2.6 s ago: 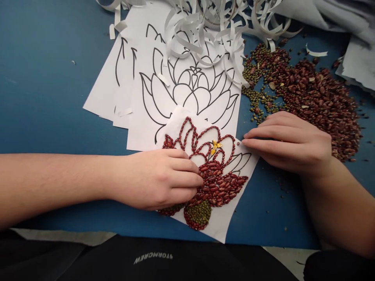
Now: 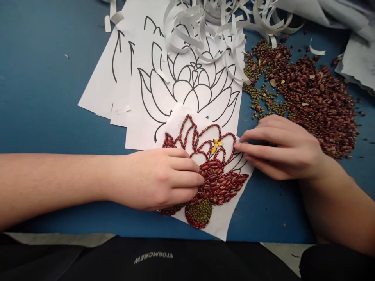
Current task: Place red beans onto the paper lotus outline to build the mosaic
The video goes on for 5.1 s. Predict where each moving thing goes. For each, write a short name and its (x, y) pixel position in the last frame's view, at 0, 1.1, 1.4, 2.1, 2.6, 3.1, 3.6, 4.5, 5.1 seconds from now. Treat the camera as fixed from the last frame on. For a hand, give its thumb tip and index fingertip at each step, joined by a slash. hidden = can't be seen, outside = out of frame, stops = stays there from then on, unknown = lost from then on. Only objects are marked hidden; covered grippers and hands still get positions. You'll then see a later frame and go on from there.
right hand: (246, 154)/(237, 151) (245, 148)/(235, 147) (244, 150)/(233, 150) (244, 149)/(235, 148) (245, 152)/(235, 152) (246, 157)/(235, 154) (244, 155)/(235, 154) (240, 156)/(232, 156) (264, 144)/(257, 144)

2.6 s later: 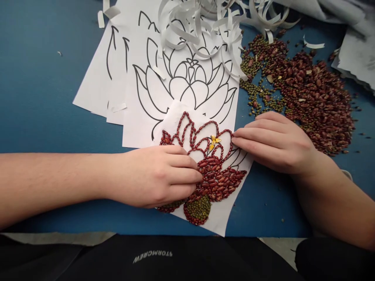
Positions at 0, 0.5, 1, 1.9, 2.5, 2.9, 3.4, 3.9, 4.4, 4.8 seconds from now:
left hand: (187, 192)/(188, 194) (186, 192)/(187, 194) (188, 191)/(188, 192) (188, 192)/(188, 191) (189, 195)/(190, 193) (192, 180)/(203, 175) (205, 161)/(219, 148) (201, 149)/(214, 134) (201, 142)/(210, 130) (201, 142)/(210, 134)
right hand: (242, 148)/(232, 149) (243, 153)/(233, 151) (241, 151)/(233, 150) (238, 153)/(230, 153) (261, 139)/(254, 140) (284, 151)/(275, 150) (287, 145)/(271, 142) (277, 144)/(279, 119) (278, 135)/(271, 116) (298, 129)/(283, 123)

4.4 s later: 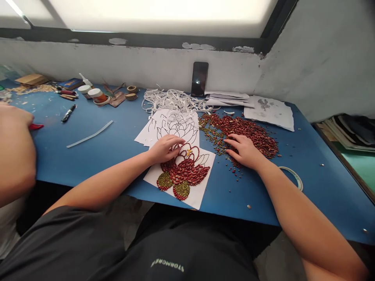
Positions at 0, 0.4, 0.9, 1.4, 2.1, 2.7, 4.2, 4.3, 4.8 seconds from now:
small red bean: hidden hidden hidden hidden hidden hidden (217, 137) (207, 138) (185, 148)
left hand: (180, 148)/(185, 145) (179, 148)/(184, 145) (177, 142)/(180, 142) (178, 144)/(180, 146) (175, 146)/(178, 147) stops
right hand: (227, 149)/(223, 141) (233, 143)/(229, 143) (236, 141)/(233, 139) (236, 142)/(233, 139) (228, 141)/(226, 140) (230, 138)/(227, 138) (219, 137)/(217, 137) (209, 138)/(207, 139) (188, 147)/(185, 149)

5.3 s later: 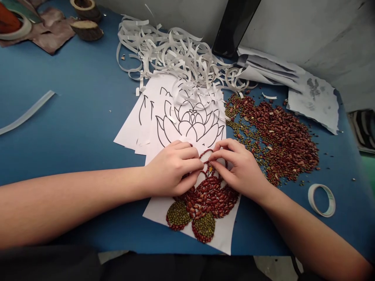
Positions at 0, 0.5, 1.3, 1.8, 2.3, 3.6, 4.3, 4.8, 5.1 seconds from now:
left hand: (198, 168)/(201, 171) (201, 173)/(204, 168) (200, 173)/(204, 166) (199, 171)/(201, 169) (199, 172)/(201, 169) (200, 168)/(202, 163) (202, 183)/(198, 179) (204, 181)/(199, 176) (204, 182)/(200, 176)
right hand: (213, 160)/(209, 161) (212, 159)/(209, 163) (212, 158)/(211, 160) (216, 158)/(213, 162) (212, 165)/(209, 170) (213, 159)/(210, 163) stops

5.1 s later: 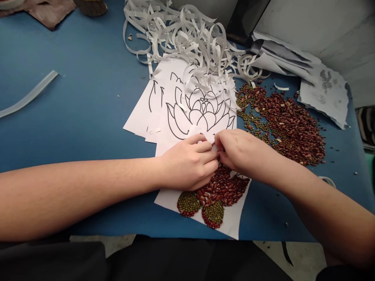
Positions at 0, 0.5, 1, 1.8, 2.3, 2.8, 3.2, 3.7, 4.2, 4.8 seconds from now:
left hand: (216, 170)/(211, 165) (215, 170)/(208, 165) (216, 169)/(207, 165) (216, 167)/(215, 161) (217, 167)/(220, 157) (216, 163)/(219, 158) (215, 163)/(219, 158) (214, 164)/(217, 159) stops
right hand: (221, 146)/(219, 151) (226, 148)/(223, 149) (227, 148)/(225, 155) (238, 152)/(235, 156) (282, 148)/(275, 145) (276, 134)/(268, 135) (270, 132)/(265, 135) (249, 152)/(247, 156) (231, 156)/(228, 159) (232, 157)/(228, 159)

